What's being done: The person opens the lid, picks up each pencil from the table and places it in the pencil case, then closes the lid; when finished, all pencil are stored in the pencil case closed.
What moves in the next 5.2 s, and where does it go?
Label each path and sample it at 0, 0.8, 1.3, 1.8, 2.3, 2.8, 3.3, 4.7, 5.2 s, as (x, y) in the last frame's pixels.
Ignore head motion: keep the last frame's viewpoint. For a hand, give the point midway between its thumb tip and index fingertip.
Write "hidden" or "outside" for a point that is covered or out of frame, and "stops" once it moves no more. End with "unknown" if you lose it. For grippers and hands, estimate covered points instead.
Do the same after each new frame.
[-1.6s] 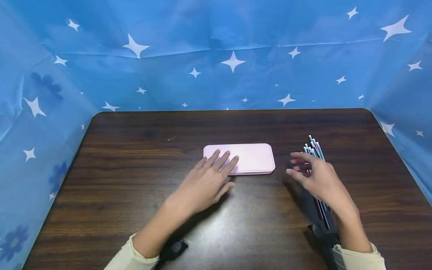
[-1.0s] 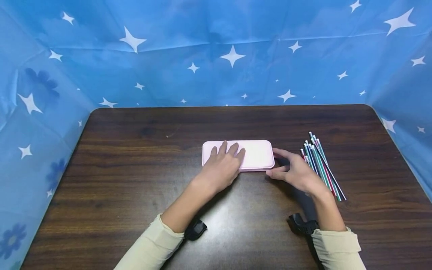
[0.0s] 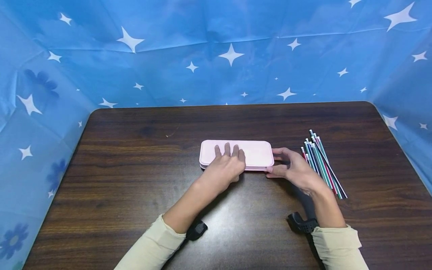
left hand: (232, 158) (233, 150) (232, 150) (232, 150) (234, 150) (235, 152) (233, 151) (212, 133) (196, 130)

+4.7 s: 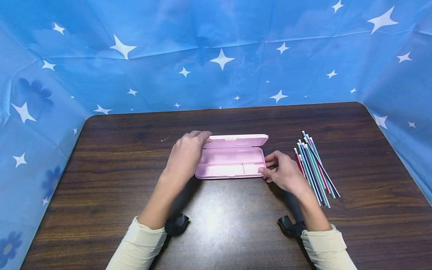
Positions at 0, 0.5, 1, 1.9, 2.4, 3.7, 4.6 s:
red pencil: hidden hidden hidden (312, 196) (307, 180) (301, 168) (263, 156)
left hand: (205, 136) (190, 133) (191, 147) stops
right hand: (254, 164) (255, 165) (255, 166) (272, 159) (288, 166) (285, 160) (255, 155)

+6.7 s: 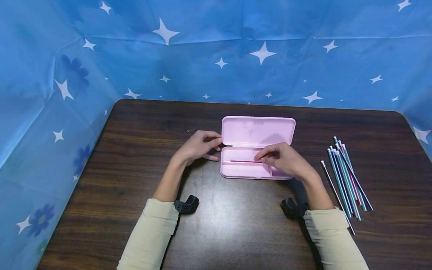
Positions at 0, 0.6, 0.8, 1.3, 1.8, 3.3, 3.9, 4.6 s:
black striped pencil: (337, 197) (337, 197) (337, 197) (337, 197) (337, 197) (323, 182) (308, 168) (289, 155)
right hand: (252, 158) (268, 153) (275, 154) (297, 162) (316, 172) (309, 176) (295, 164) (277, 152)

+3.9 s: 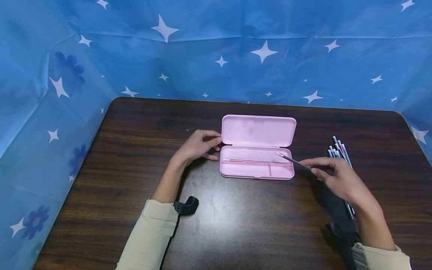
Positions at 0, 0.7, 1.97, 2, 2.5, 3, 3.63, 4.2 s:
black striped pencil: (308, 169) (290, 156) (256, 156) (256, 156) (256, 160) stops
right hand: (295, 165) (277, 152) (247, 154) (247, 154) (250, 154) (262, 153) (284, 154) (313, 159)

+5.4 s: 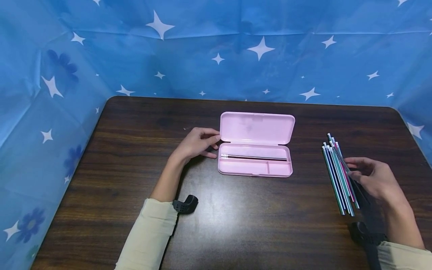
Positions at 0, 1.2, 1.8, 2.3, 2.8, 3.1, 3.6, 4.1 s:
dark navy striped pencil: (348, 173) (322, 164) (308, 159) (292, 154) (274, 150) (264, 151) (256, 153) (255, 153)
right hand: (335, 164) (311, 159) (296, 154) (282, 150) (266, 148) (257, 149) (249, 151) (250, 150)

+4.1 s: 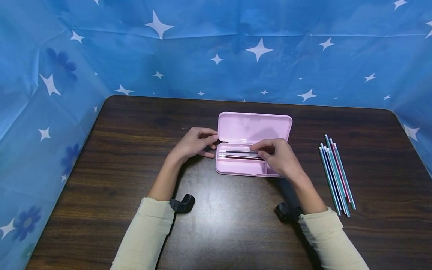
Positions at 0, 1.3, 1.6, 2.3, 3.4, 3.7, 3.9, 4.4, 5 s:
teal pencil: (345, 176) hidden hidden (346, 176) (350, 171) (346, 164) (340, 160) (328, 155) (310, 150)
right hand: (248, 150) (301, 152) (318, 151) (330, 162) (330, 158) (326, 155) (323, 153) (311, 150) (292, 147)

